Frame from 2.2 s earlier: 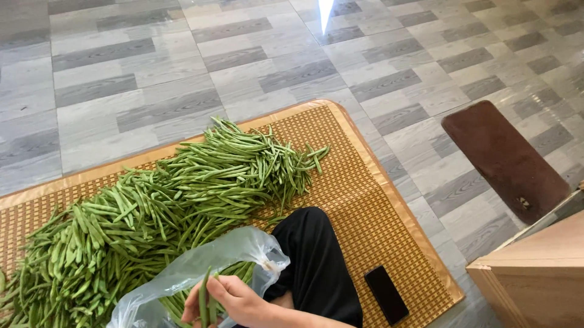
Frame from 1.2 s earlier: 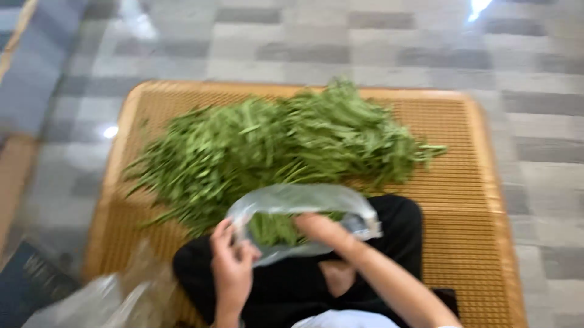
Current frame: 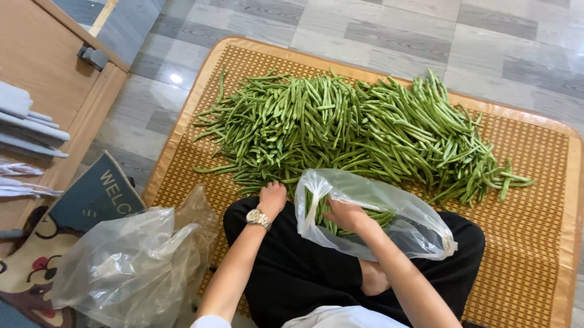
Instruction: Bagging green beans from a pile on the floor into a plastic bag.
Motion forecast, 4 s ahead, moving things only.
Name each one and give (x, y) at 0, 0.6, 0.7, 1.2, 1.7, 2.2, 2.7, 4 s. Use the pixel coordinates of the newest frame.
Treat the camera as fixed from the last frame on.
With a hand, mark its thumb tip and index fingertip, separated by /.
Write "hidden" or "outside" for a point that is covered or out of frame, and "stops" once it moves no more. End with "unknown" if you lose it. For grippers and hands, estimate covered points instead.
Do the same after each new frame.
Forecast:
left hand: (287, 195)/(280, 189) (283, 188)/(283, 193) (282, 189)/(281, 192) (279, 185)/(277, 186) (284, 189)/(282, 193) (279, 188)/(276, 183) (273, 182)/(269, 180) (273, 209)/(270, 209)
right hand: (321, 215)/(328, 206) (331, 232)/(334, 220) (332, 230)/(334, 220) (331, 233)/(335, 223) (330, 234)/(334, 223) (332, 234)/(336, 223) (330, 232)/(335, 222) (297, 224)/(301, 197)

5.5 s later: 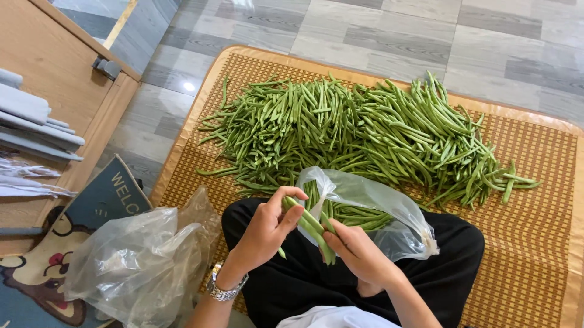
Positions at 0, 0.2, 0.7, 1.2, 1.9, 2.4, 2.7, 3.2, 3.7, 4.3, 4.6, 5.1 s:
handful of green beans: (312, 228) (316, 236) (355, 226) (342, 220) hidden hidden hidden hidden hidden hidden hidden hidden
short green bean piece: (281, 252) (281, 252) hidden hidden (271, 260) (304, 242) hidden hidden hidden hidden hidden hidden
left hand: (303, 208)/(306, 205) (313, 216)/(312, 218) (327, 220)/(310, 202) (313, 209)/(303, 212) (284, 210)/(285, 217) (295, 199)/(300, 202) (316, 214)/(306, 188) (305, 206)/(300, 190) (260, 197)/(256, 190) (247, 197)/(245, 193) stops
right hand: (322, 232)/(328, 250) (326, 234)/(317, 245) (354, 208)/(340, 220) (336, 229)/(349, 223) (349, 218)/(349, 206) (320, 231)/(318, 228) (364, 211)/(363, 208) (364, 226)/(362, 229) (404, 159)/(402, 158) (365, 155)/(369, 149) (371, 153)/(363, 147) (351, 167)/(346, 156)

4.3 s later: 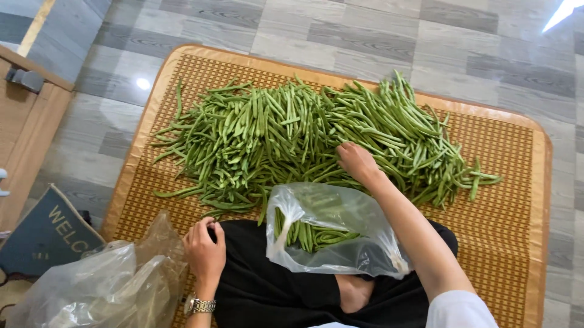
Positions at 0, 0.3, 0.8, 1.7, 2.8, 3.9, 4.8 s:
handful of green beans: hidden hidden (325, 167) (400, 184) (337, 201) hidden hidden
left hand: (216, 225)/(213, 221) (217, 225)/(213, 220) (218, 224)/(214, 219) (246, 225)/(249, 221) (283, 249)/(282, 223) (275, 245)/(271, 224) (270, 251)/(266, 235)
right hand: (339, 163)/(343, 156) (344, 160)/(336, 154) (326, 176)/(319, 164) (412, 172)/(388, 180) (340, 196)/(335, 192) (392, 230)/(380, 214) (404, 144)/(395, 129)

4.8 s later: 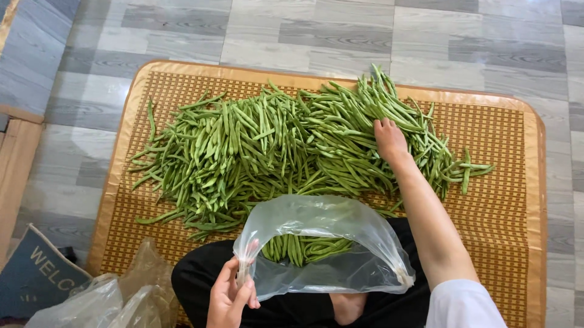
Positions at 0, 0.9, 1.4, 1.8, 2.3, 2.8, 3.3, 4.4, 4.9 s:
clear plastic bag of green beans: (321, 246) (323, 253) (323, 259) (319, 261) (328, 259) (321, 260) (316, 254) stops
handful of green beans: (383, 125) (423, 131) (303, 256) (331, 225) hidden hidden hidden hidden hidden
handful of green beans: hidden hidden hidden hidden hidden hidden hidden (367, 139) (382, 123)
left hand: (251, 279)/(246, 262) (250, 279)/(252, 254) (245, 276)/(248, 254) (251, 269)/(257, 249) (253, 272)/(258, 250) (248, 277)/(253, 253) (244, 276)/(250, 250) (242, 277)/(250, 258) (249, 281)/(255, 257)
right hand: (389, 142)/(378, 127) (425, 123)/(414, 152) (306, 262)/(310, 258) (336, 230)/(330, 229) (325, 262)/(320, 242) (387, 169)/(390, 152) (357, 148)/(366, 127) (366, 150)/(359, 140) (379, 132)/(379, 134)

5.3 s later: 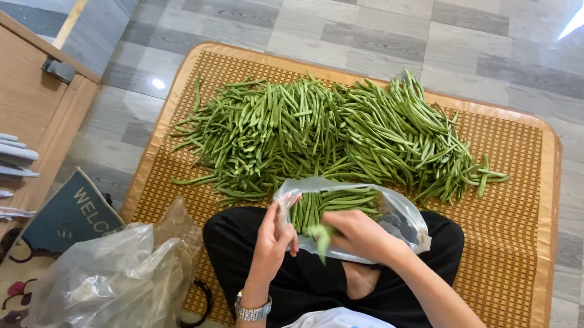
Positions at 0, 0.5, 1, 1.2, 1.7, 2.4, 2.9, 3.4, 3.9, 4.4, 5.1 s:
handful of green beans: (321, 237) (313, 209) (311, 209) (316, 210) hidden hidden hidden hidden hidden hidden hidden
handful of green beans: hidden hidden hidden hidden hidden hidden hidden hidden hidden (399, 135) (399, 98)
right hand: (326, 236)/(333, 230) (311, 215)/(312, 210) (306, 198)/(309, 207) (315, 202)/(317, 201) (307, 224)/(317, 214) (407, 162)/(408, 152) (403, 148)/(391, 133) (393, 138)/(387, 133) (400, 129)/(398, 130) (388, 138)/(392, 129) (390, 114)/(389, 120)

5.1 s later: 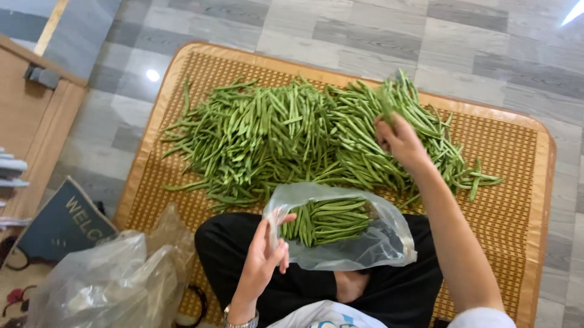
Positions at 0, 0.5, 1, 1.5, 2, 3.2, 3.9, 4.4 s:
clear plastic bag of green beans: (338, 226) (338, 233) (330, 241) (333, 241) (338, 237) (335, 222) (336, 227) (335, 234)
handful of green beans: (387, 109) (313, 234) (315, 213) hidden hidden hidden hidden hidden
handful of green beans: hidden hidden hidden hidden hidden hidden (370, 138) (426, 109)
right hand: (379, 125)/(377, 131) (319, 240)/(327, 240) (316, 207)/(318, 213) (298, 214)/(301, 208) (297, 232)/(301, 227) (357, 143)/(362, 136) (362, 140)/(365, 142) (425, 100)/(410, 109)

